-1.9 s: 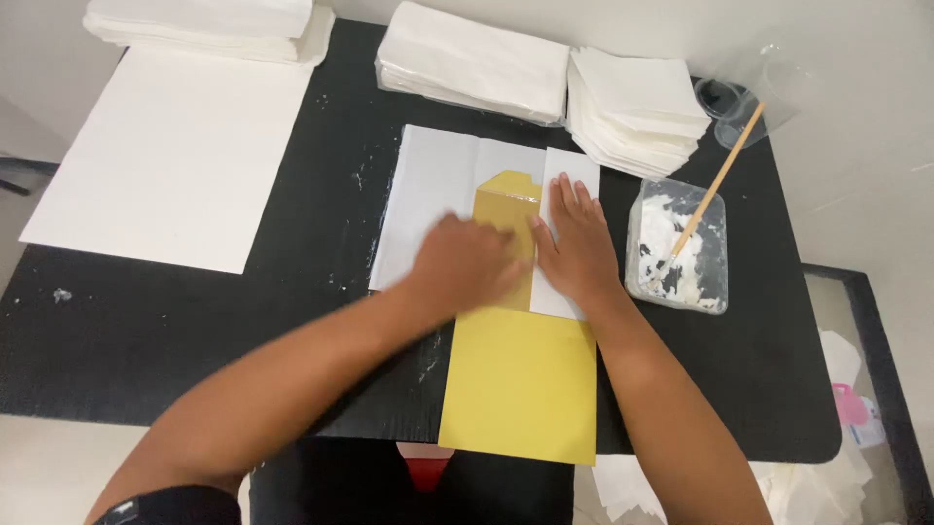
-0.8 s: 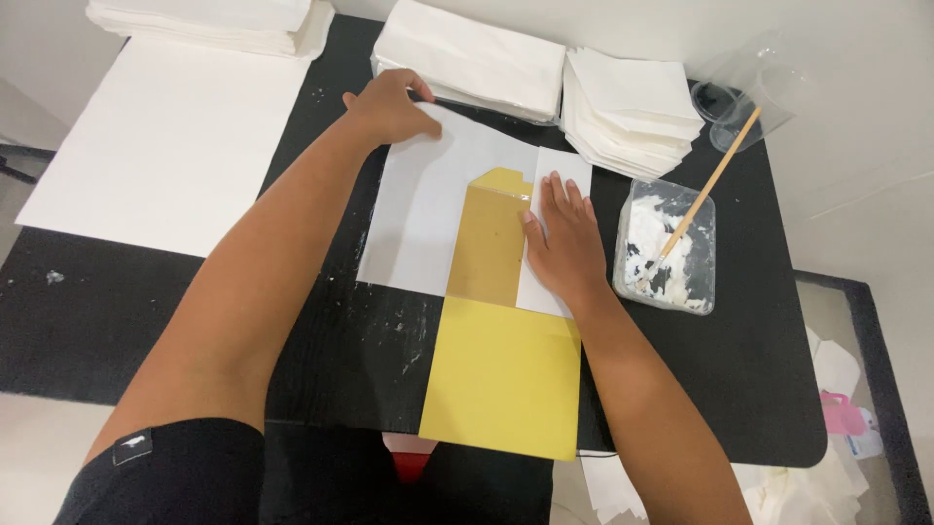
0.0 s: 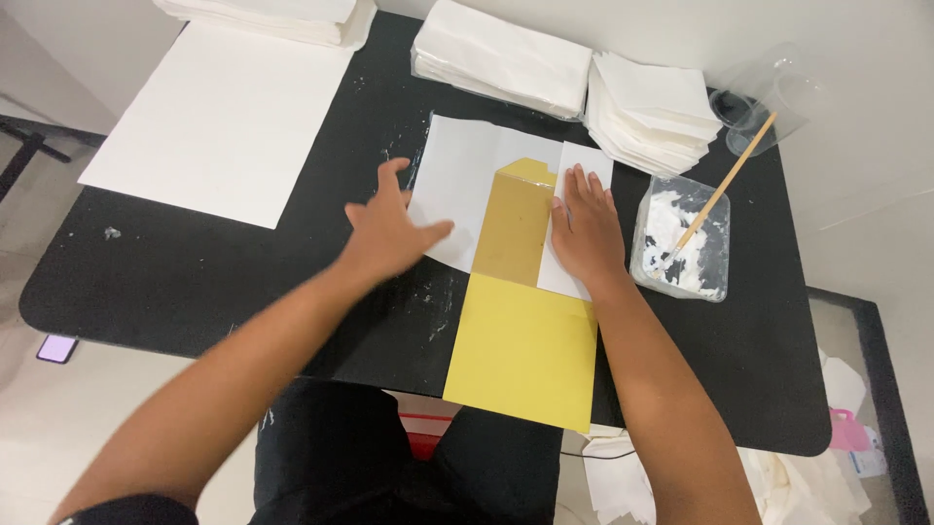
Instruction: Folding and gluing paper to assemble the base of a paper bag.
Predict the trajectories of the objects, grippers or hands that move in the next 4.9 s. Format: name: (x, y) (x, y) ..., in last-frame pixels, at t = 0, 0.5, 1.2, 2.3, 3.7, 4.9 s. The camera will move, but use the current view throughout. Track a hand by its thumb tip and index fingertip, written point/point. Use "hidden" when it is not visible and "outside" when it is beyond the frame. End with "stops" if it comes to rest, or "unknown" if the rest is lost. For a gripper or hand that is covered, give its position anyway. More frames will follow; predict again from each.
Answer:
white paper sheet (bag): (479, 198) (495, 185) (536, 199) (536, 212) (538, 206) (512, 230)
left hand: (445, 230)/(403, 167) (478, 250)/(452, 180) (511, 241)/(500, 190) (551, 322)/(553, 271) (561, 289)/(567, 234) (541, 183)/(542, 156)
right hand: (557, 197)/(568, 173) (566, 209)/(570, 173) (575, 221)/(582, 170) (575, 218)/(575, 167) (587, 186)/(580, 167) (539, 214)/(544, 182)

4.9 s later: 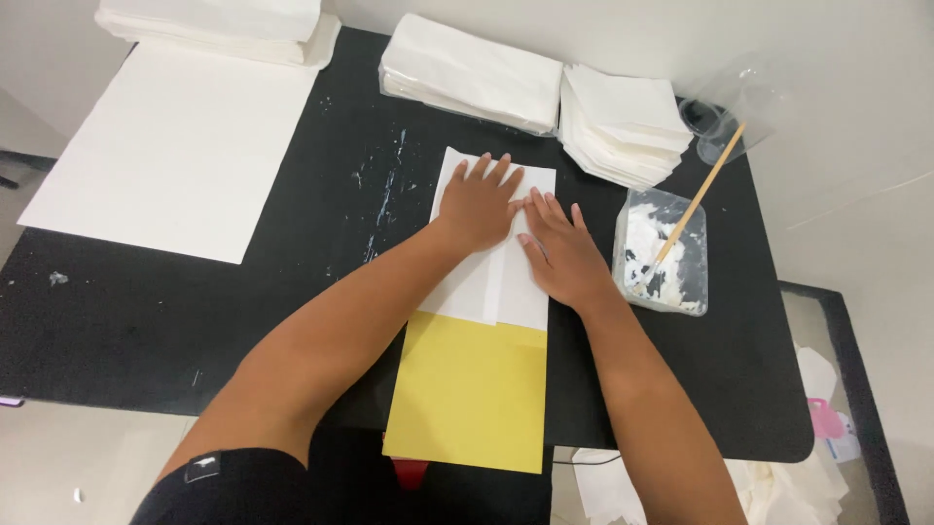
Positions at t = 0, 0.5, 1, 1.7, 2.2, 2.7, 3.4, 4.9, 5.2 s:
white paper sheet (bag): (492, 251) (486, 238) (491, 252) (486, 234) stops
left hand: (519, 202)/(518, 173) (494, 363)/(494, 310) (519, 206)/(515, 175) (472, 218)/(471, 199) (465, 197)/(456, 171) (460, 188)/(451, 171) (461, 189)/(450, 169) (471, 182)/(474, 159) (474, 184)/(476, 156)
right hand: (519, 235)/(522, 201) (522, 231)/(522, 201) (528, 229)/(522, 200) (524, 227)/(522, 197) (513, 193)/(522, 186) (520, 195)/(532, 190) (517, 198)/(533, 187) (516, 194)/(525, 177) (516, 197)/(526, 177)

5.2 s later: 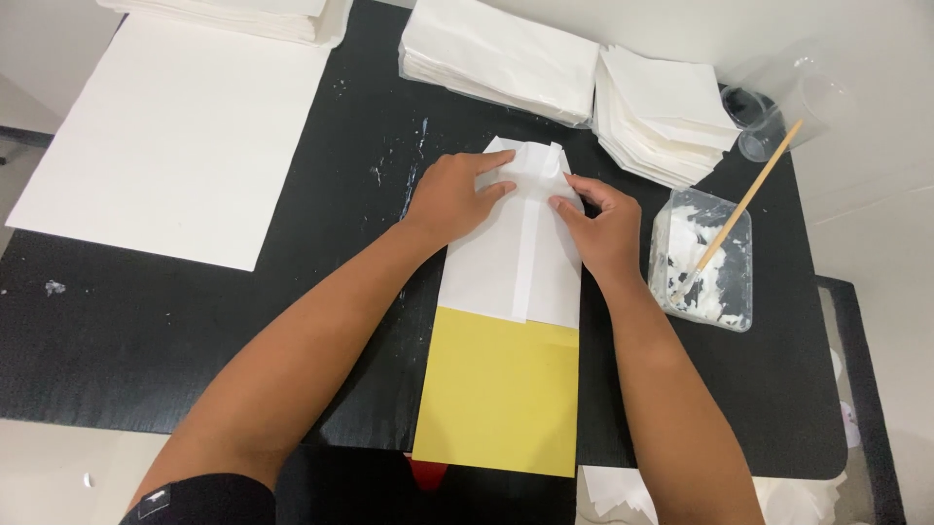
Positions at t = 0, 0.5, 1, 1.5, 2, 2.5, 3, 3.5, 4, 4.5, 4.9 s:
left hand: (506, 184)/(508, 153) (489, 181)/(496, 149) (494, 187)/(496, 165) (492, 182)/(491, 162) (511, 199)/(519, 169) (506, 220)/(515, 190) (522, 221)/(540, 197) (510, 209)/(525, 203) (517, 208)/(532, 213) (508, 223)/(513, 177) (504, 228)/(514, 196)
right hand: (550, 199)/(562, 177) (559, 198)/(568, 168) (555, 198)/(567, 182) (556, 200)/(568, 183) (554, 203)/(555, 181) (555, 220)/(545, 194) (578, 221)/(549, 190) (584, 223)/(549, 193) (581, 223)/(546, 198) (573, 222)/(543, 200) (571, 224)/(543, 199)

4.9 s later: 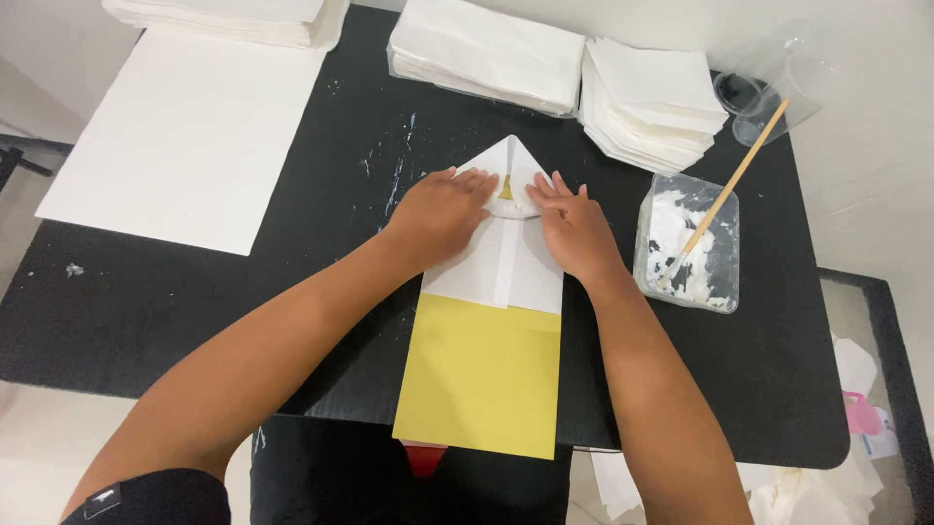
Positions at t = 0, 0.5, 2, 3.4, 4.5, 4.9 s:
left hand: (484, 214)/(495, 184) (459, 178)/(489, 188) (494, 228)/(500, 204) (491, 214)/(502, 205) (510, 267)/(500, 213) (482, 222)/(488, 208)
right hand: (551, 208)/(524, 186) (550, 210)/(525, 190) (549, 212)/(525, 186) (547, 216)/(527, 187) (502, 213)/(532, 175) (490, 229)/(532, 176)

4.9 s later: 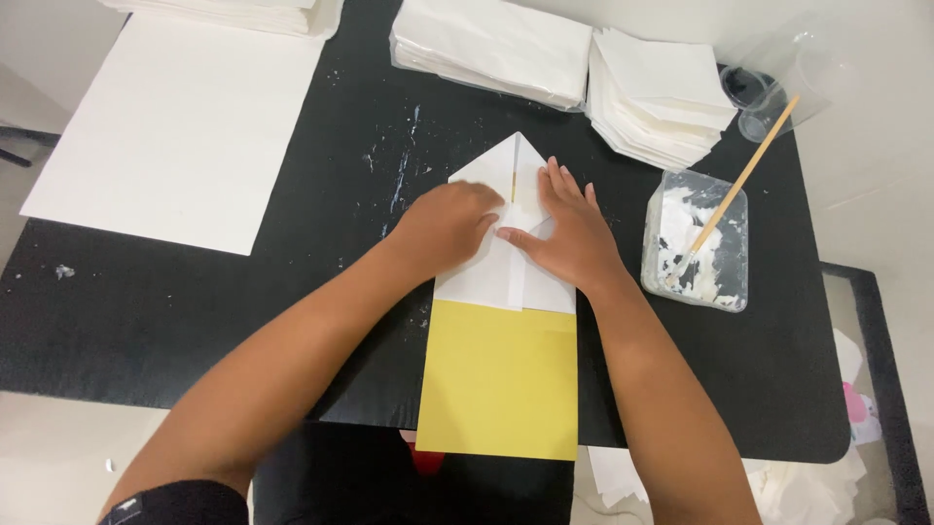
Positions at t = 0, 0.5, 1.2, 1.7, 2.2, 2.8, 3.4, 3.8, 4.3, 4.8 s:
left hand: (491, 220)/(496, 206) (515, 232)/(538, 152) (510, 243)/(537, 147) (507, 248)/(538, 145) (507, 248)/(541, 156) (503, 249)/(540, 156) (514, 242)/(530, 173) (488, 263)/(503, 239) (487, 222)/(490, 197) (492, 216)/(490, 204)
right hand: (499, 228)/(540, 173) (500, 231)/(538, 174) (516, 217)/(567, 163) (507, 225)/(557, 167) (515, 209)/(558, 162) (501, 240)/(562, 155) (512, 223)/(560, 162) (508, 249)/(515, 200) (509, 246)/(500, 211) (512, 234)/(501, 217)

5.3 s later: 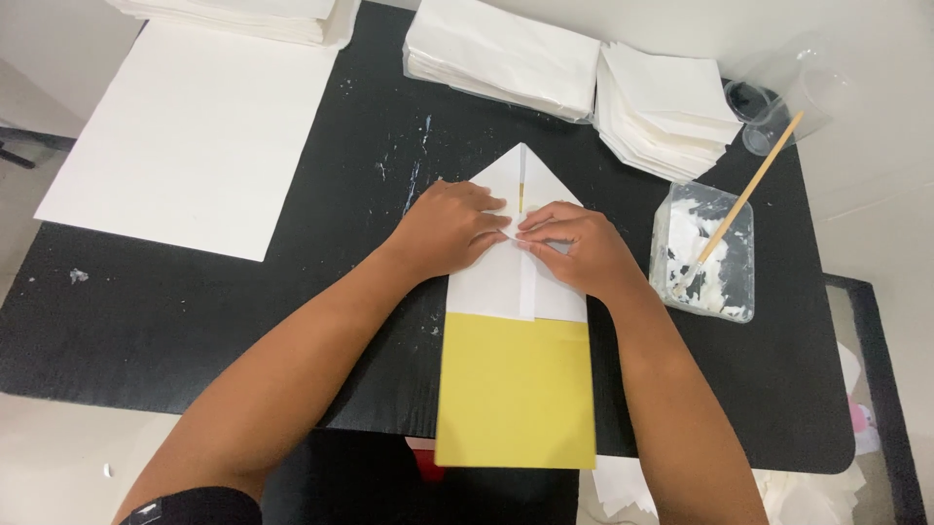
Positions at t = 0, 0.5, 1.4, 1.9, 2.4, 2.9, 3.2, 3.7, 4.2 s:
white paper sheet (bag): (518, 242) (520, 254) (518, 271) (518, 268) (515, 269) (512, 283) (511, 285) (504, 307) (503, 325)
yellow cardboard template: (517, 382) (527, 398) (513, 419) (513, 420) (498, 435) (515, 451) (519, 452) (540, 467) (551, 474)
left hand: (502, 238)/(503, 225) (506, 251)/(504, 235) (507, 237)/(511, 225) (499, 235)/(489, 198) (502, 229)/(482, 194) (510, 245)/(498, 233) (511, 237)/(498, 232) (514, 239)/(496, 242) (514, 237)/(504, 236)
right hand: (525, 243)/(516, 242) (526, 252)/(521, 254) (525, 217)/(520, 213) (539, 227)/(575, 214) (527, 219)/(563, 205) (518, 230)/(538, 196) (516, 233)/(535, 197) (506, 260)/(518, 203) (495, 276)/(503, 212)

